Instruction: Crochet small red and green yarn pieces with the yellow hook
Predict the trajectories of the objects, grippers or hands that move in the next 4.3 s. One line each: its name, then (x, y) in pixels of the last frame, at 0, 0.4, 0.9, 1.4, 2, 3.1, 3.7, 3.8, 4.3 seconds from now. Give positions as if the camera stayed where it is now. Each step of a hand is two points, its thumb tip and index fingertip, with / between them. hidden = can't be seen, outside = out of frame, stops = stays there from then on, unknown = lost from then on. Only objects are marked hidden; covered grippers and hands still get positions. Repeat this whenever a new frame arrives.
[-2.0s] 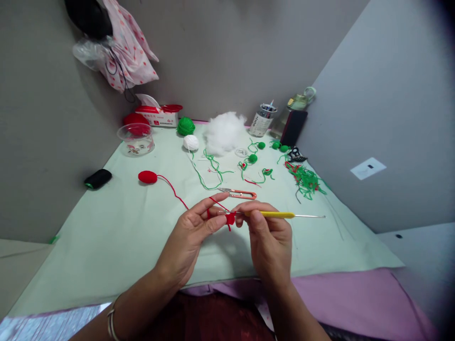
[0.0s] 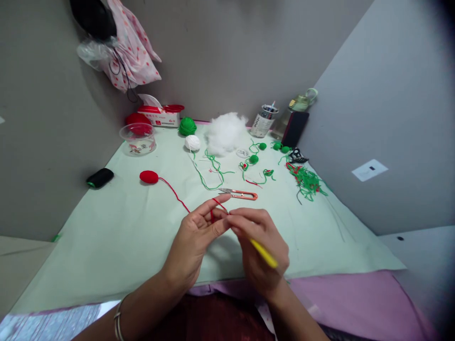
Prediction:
yellow crochet hook: (264, 253) (280, 225) (294, 219) (278, 212) (297, 231) (286, 223) (285, 231) (285, 231) (286, 227)
small red crochet piece: hidden (236, 222) (226, 219) (231, 222) (230, 219) (229, 219) (235, 221) stops
left hand: (235, 214)/(232, 196) (235, 213)/(233, 196) (232, 212)/(232, 197) (230, 212)/(234, 194) (234, 213)/(235, 197) (232, 212)/(231, 194) (238, 216)/(236, 202) (238, 216)/(234, 201) (239, 218)/(236, 211)
right hand: (235, 226)/(225, 219) (253, 215)/(243, 215) (263, 212)/(251, 212) (256, 210)/(244, 211) (258, 221)/(245, 218) (260, 215)/(250, 214) (254, 219)/(246, 216) (254, 219)/(246, 216) (259, 220)/(247, 218)

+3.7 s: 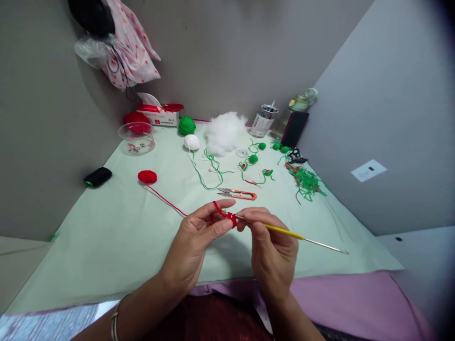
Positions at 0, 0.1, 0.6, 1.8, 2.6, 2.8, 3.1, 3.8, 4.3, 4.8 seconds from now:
yellow crochet hook: (283, 231) (283, 231) (284, 228) (282, 227) (289, 252) (266, 268) (284, 233) (284, 231) (268, 247) (284, 221)
left hand: (236, 216)/(234, 202) (235, 216)/(233, 201) (237, 218)/(234, 211) (238, 218)/(224, 188) (233, 218)/(222, 188) (236, 218)/(232, 198) (241, 222)/(236, 199) stops
right hand: (252, 219)/(243, 216) (252, 219)/(244, 216) (257, 220)/(245, 218) (252, 220)/(245, 217) (248, 232)/(235, 225) (245, 230)/(232, 225) (252, 222)/(241, 221) (247, 222)/(238, 218) (243, 224)/(235, 218) (257, 216)/(246, 215)

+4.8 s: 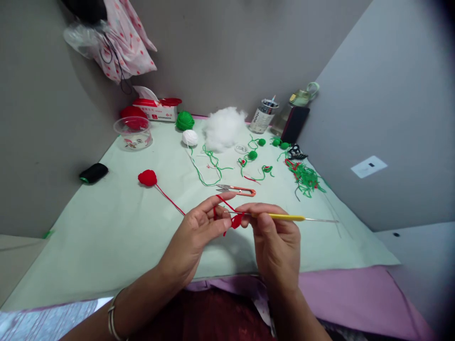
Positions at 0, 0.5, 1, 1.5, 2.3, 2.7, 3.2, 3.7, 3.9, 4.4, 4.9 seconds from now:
yellow crochet hook: (284, 217) (281, 209) (301, 231) (258, 260) (290, 218) (286, 221) (286, 213) (292, 215) (288, 210) (291, 216) (284, 216)
right hand: (256, 213)/(246, 211) (262, 208)/(248, 211) (260, 220)/(249, 216) (240, 226)/(231, 217) (266, 211)/(256, 212) (260, 214)/(248, 213) (269, 209)/(254, 211) (273, 210)/(258, 216) (274, 208)/(258, 217) (271, 211)/(257, 217) (265, 212)/(253, 213)

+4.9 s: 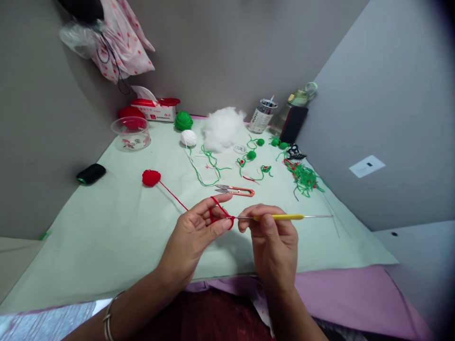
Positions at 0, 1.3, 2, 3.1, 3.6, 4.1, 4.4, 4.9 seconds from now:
yellow crochet hook: (283, 217) (281, 213) (283, 227) (281, 220) (285, 221) (279, 219) (281, 233) (262, 261)
small red yarn ball: (151, 177) (155, 185) (156, 188) (157, 192) (156, 193) stops
right hand: (264, 213)/(252, 214) (257, 211)/(248, 213) (252, 216)/(243, 216) (251, 213)/(242, 212) (256, 212)/(249, 210) (254, 215)/(245, 212) (246, 217)/(238, 213) (239, 229)/(230, 219)

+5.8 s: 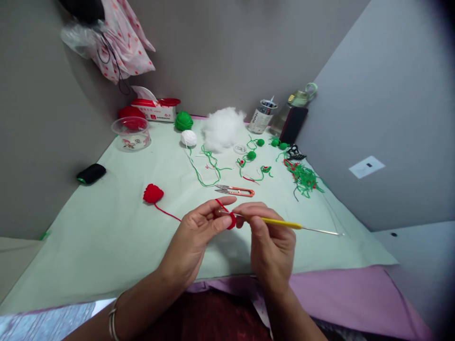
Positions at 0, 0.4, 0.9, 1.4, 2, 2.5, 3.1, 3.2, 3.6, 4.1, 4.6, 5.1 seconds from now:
yellow crochet hook: (281, 224) (251, 259) (259, 258) (277, 260) (277, 237) (286, 226) (271, 224) (269, 222) (270, 224) (265, 230) (272, 223) (283, 227)
left hand: (236, 212)/(234, 197) (236, 211)/(236, 197) (237, 215)/(231, 188) (231, 211)/(229, 186) (239, 214)/(235, 194) (235, 213)/(232, 195) (234, 215)/(228, 190) (236, 219)/(226, 187) (229, 221)/(226, 189) (228, 213)/(223, 191) (229, 213)/(224, 190) (227, 211)/(226, 194)
right hand: (255, 213)/(244, 213) (233, 224)/(227, 214) (239, 222)/(230, 215) (240, 227)/(229, 219) (240, 222)/(231, 216) (251, 216)/(243, 213) (242, 212)/(235, 210) (236, 213)/(233, 210) (235, 213)/(238, 210) (233, 214)/(230, 211) (242, 212)/(235, 209) (252, 216)/(241, 217)

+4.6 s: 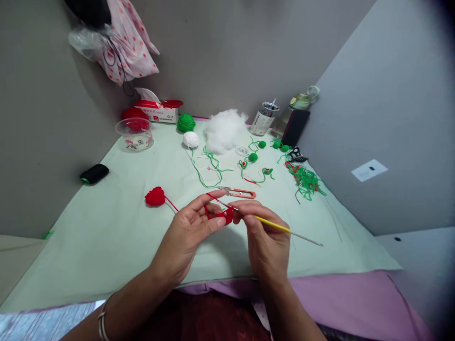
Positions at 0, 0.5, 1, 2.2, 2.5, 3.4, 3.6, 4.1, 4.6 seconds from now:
yellow crochet hook: (274, 225) (285, 230) (287, 243) (274, 236) (271, 225) (276, 245) (264, 272) (281, 232) (284, 220)
small red crochet piece: (227, 216) (228, 219) (228, 219) (223, 226) (223, 222) (227, 222) (230, 222) (229, 219) (228, 222)
left hand: (231, 215)/(226, 192) (229, 213)/(228, 195) (230, 214)/(228, 196) (218, 224)/(230, 205) (218, 221)/(225, 198) (229, 219)/(225, 195) (234, 220)/(232, 198) (234, 221)/(234, 199) (236, 222)/(239, 194)
right hand: (243, 214)/(237, 211) (254, 219)/(243, 219) (251, 226)/(237, 226) (241, 227)/(230, 235) (246, 218)/(236, 223) (242, 228)/(230, 225) (237, 234)/(230, 226) (248, 221)/(240, 222) (265, 214)/(252, 219)

